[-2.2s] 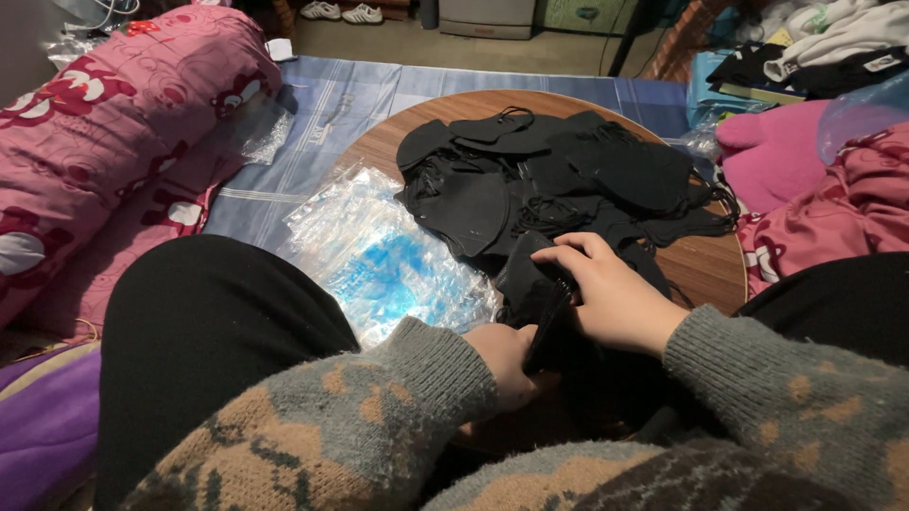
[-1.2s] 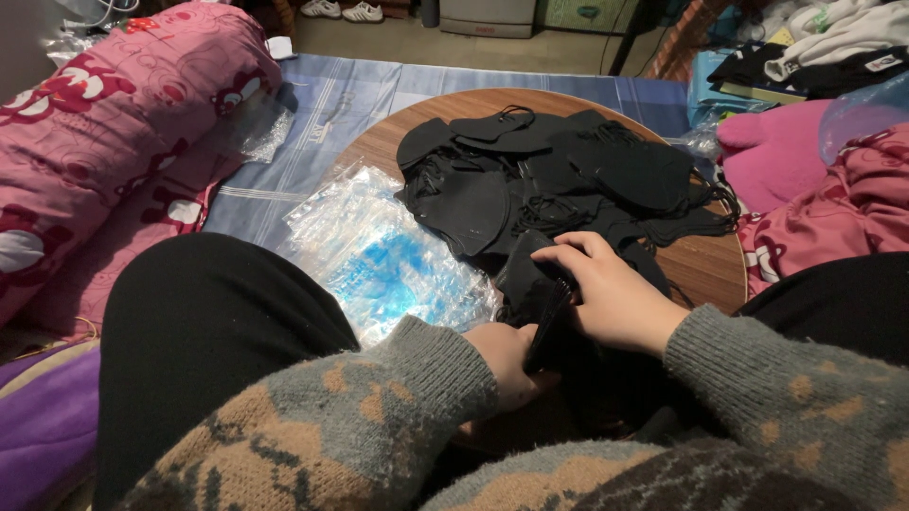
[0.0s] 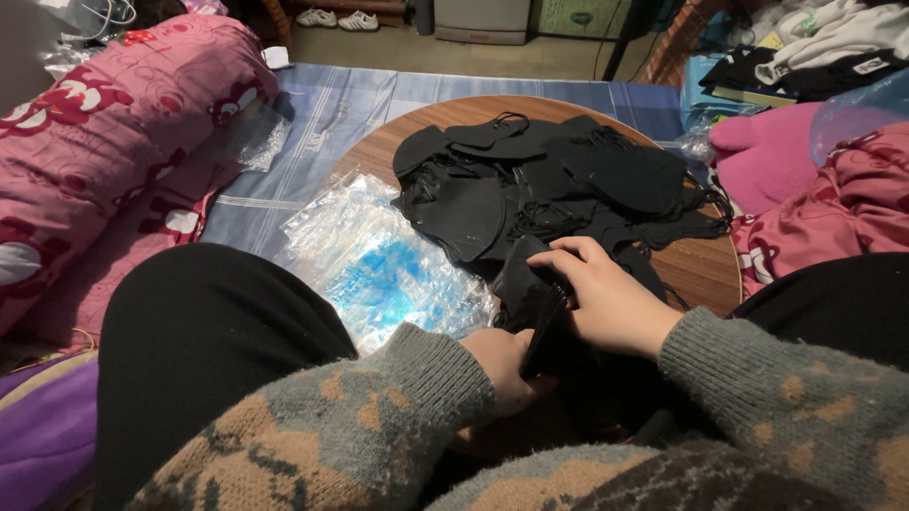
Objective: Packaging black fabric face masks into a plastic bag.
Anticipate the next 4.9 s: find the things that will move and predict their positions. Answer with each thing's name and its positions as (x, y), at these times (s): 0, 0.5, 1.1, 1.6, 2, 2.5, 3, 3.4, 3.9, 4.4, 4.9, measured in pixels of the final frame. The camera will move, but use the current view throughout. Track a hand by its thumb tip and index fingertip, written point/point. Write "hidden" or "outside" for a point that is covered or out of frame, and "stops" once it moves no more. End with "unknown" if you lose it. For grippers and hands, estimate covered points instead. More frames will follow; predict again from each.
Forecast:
left hand: (558, 388)/(536, 346) (554, 381)/(537, 343) (538, 387)/(543, 360) (540, 387)/(543, 359) (555, 386)/(535, 346) stops

